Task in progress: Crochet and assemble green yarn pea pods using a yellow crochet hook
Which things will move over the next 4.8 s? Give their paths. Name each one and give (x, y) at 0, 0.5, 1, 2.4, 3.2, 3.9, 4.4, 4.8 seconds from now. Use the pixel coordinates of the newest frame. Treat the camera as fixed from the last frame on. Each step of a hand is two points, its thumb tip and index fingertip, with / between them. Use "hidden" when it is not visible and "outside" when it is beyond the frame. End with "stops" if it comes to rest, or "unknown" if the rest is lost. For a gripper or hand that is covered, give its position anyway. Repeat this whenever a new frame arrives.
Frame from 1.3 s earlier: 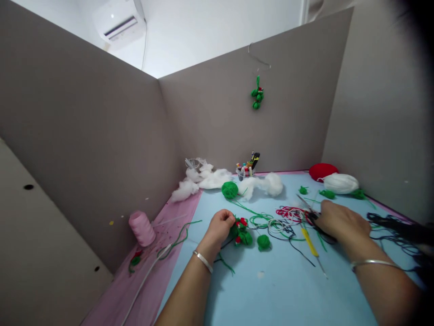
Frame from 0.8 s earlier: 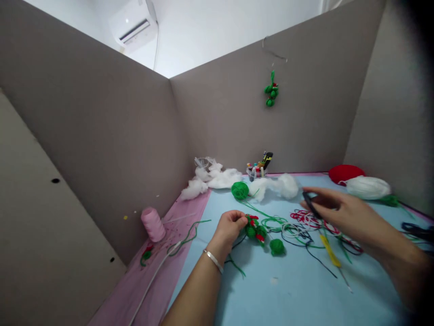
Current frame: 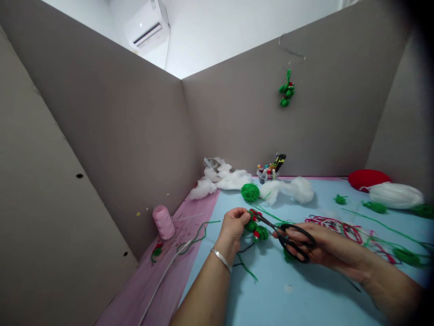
black-handled scissors: (281, 233) (264, 230) (271, 231) (289, 215) (292, 214) (292, 215) (284, 222) (289, 216)
green crocheted pea pod bunch with red trim: (257, 227) (252, 227) (256, 231) (274, 248) (286, 250) (280, 242) (275, 244) (278, 244)
left hand: (255, 212)/(249, 216) (253, 208)/(248, 213) (259, 210)/(253, 219) (278, 232)/(268, 232) (286, 238)/(281, 238) (272, 229)/(275, 232) (271, 227)/(270, 233) (277, 228)/(272, 235)
right hand: (283, 230)/(280, 235) (267, 228)/(263, 231) (272, 227)/(272, 235) (278, 226)/(278, 206) (278, 225)/(283, 210) (277, 222)/(285, 211) (273, 231)/(279, 217) (276, 224)/(283, 213)

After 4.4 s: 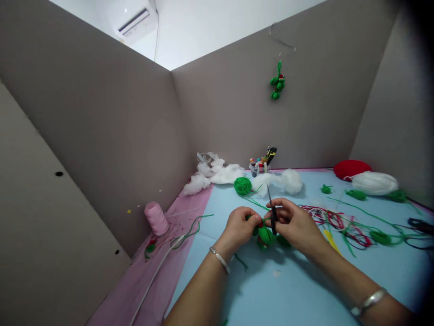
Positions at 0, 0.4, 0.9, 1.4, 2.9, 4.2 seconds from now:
left hand: (261, 218)/(261, 224) (266, 219)/(262, 226) (274, 231)/(264, 227) (263, 220)/(261, 217) (268, 221)/(263, 221) (255, 224)/(260, 210)

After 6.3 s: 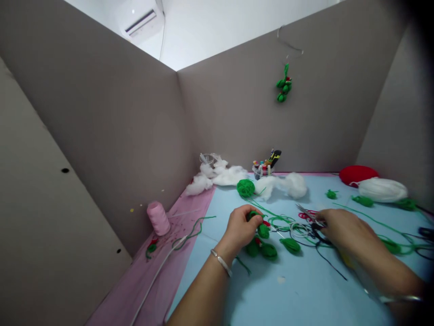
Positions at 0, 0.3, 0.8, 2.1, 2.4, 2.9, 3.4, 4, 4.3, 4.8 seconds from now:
black-handled scissors: (312, 219) (334, 224) stops
green crocheted pea pod bunch with red trim: (261, 240) (264, 240) (267, 242) (263, 239) (265, 237) (274, 233) (270, 217) (274, 220) (284, 229) (287, 227)
small green and red yarn knot: hidden hidden hidden (266, 220) (260, 219) (241, 222) (230, 217) stops
left hand: (261, 220)/(263, 219) (264, 223)/(267, 223) (268, 230)/(272, 230) (273, 215)/(265, 221) (261, 207)/(255, 214) (245, 209)/(244, 213) (270, 225)/(265, 209) (273, 221)/(268, 214) (257, 213)/(257, 221) (279, 230)/(283, 227)

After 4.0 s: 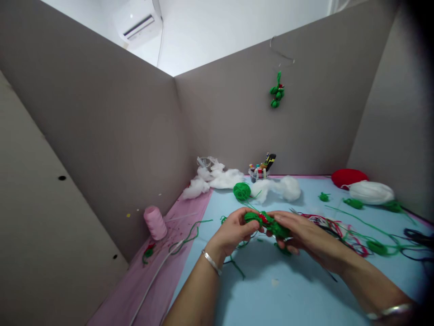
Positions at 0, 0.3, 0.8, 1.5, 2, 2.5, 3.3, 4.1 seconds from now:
green crocheted pea pod bunch with red trim: (267, 224) (277, 232) (279, 230) (266, 230) (265, 236) (256, 223) (259, 275) (259, 275)
left hand: (266, 225)/(262, 218) (252, 217)/(252, 224) (272, 233)/(276, 231) (255, 211)/(253, 216) (261, 216)/(260, 223) (257, 213)/(252, 216) (278, 272)/(276, 271) (281, 279)/(276, 276)
right hand: (272, 220)/(262, 219) (272, 218)/(269, 222) (272, 217)/(267, 218) (266, 226)/(258, 222) (257, 228)/(260, 234) (280, 207)/(276, 208) (315, 208)/(314, 215) (307, 225)/(311, 221)

